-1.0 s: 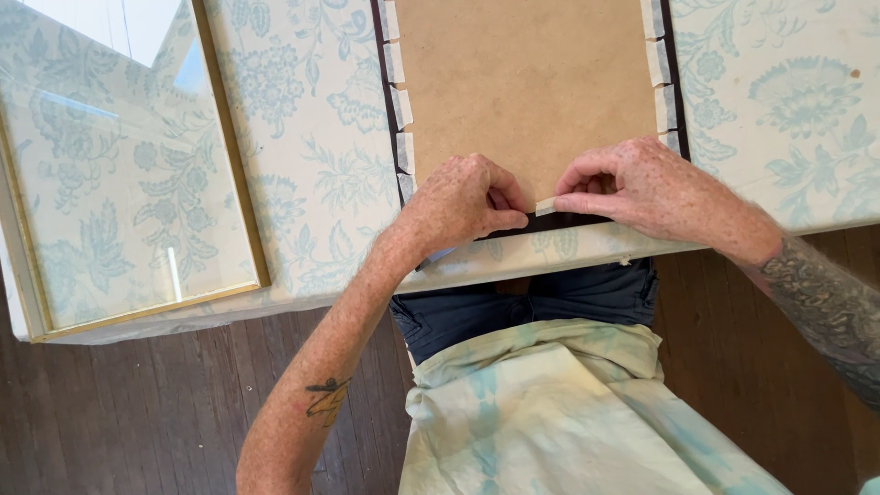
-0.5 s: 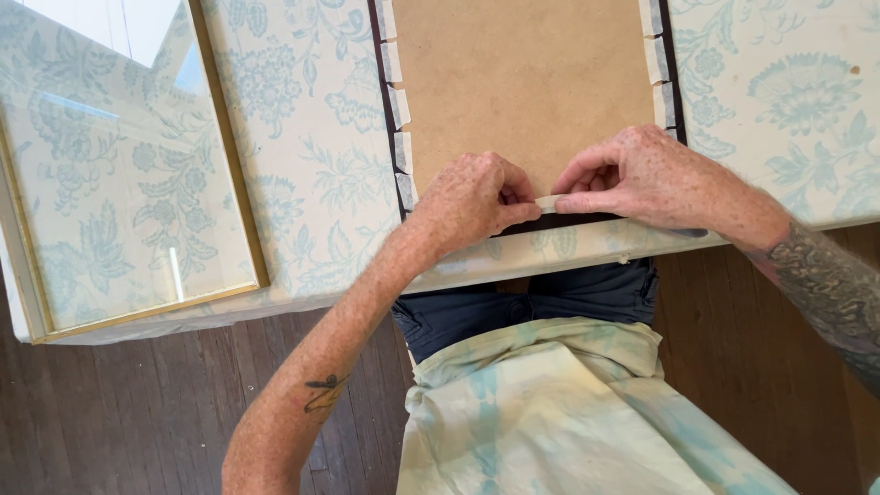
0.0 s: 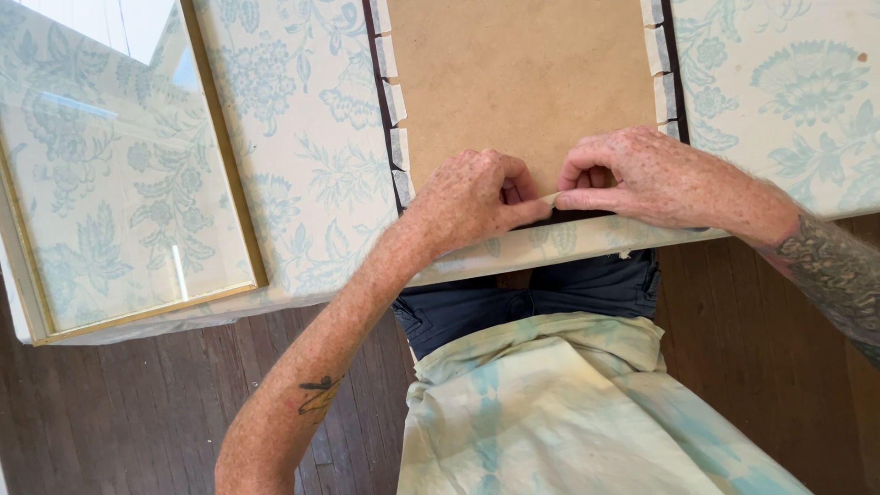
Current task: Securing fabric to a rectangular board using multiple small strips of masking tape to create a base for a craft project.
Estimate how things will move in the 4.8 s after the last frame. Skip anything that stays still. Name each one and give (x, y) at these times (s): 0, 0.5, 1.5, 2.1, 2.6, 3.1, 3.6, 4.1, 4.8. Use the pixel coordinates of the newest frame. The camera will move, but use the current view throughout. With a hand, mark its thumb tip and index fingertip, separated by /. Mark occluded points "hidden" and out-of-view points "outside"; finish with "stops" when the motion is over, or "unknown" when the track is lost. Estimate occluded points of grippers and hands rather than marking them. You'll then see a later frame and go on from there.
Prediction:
left hand: (543, 208)/(526, 209) (535, 203)/(523, 206) (533, 195)/(532, 197) (513, 196)/(507, 188) (530, 206)/(508, 198) (530, 191)/(509, 204) (548, 188)/(515, 181) (645, 136)/(638, 73) outside
right hand: (559, 202)/(573, 206) (556, 201)/(579, 197) (552, 198)/(583, 194) (549, 195)/(571, 187) (553, 201)/(604, 171) (577, 182)/(599, 172) (575, 189)/(598, 171) outside outside

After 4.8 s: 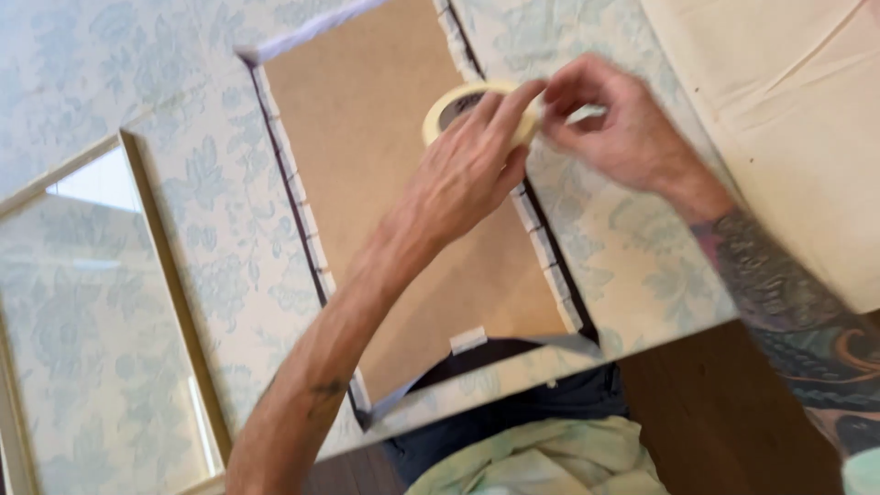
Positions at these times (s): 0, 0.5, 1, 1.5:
roll of masking tape: (478, 118) (395, 262) (398, 273) (404, 256)
left hand: (521, 146)/(542, 86) (443, 279)/(449, 267) (450, 295)/(452, 283) (434, 279)/(442, 269)
right hand: (544, 125)/(551, 103) (477, 285)/(470, 253) (452, 290)/(456, 272) (437, 281)/(448, 264)

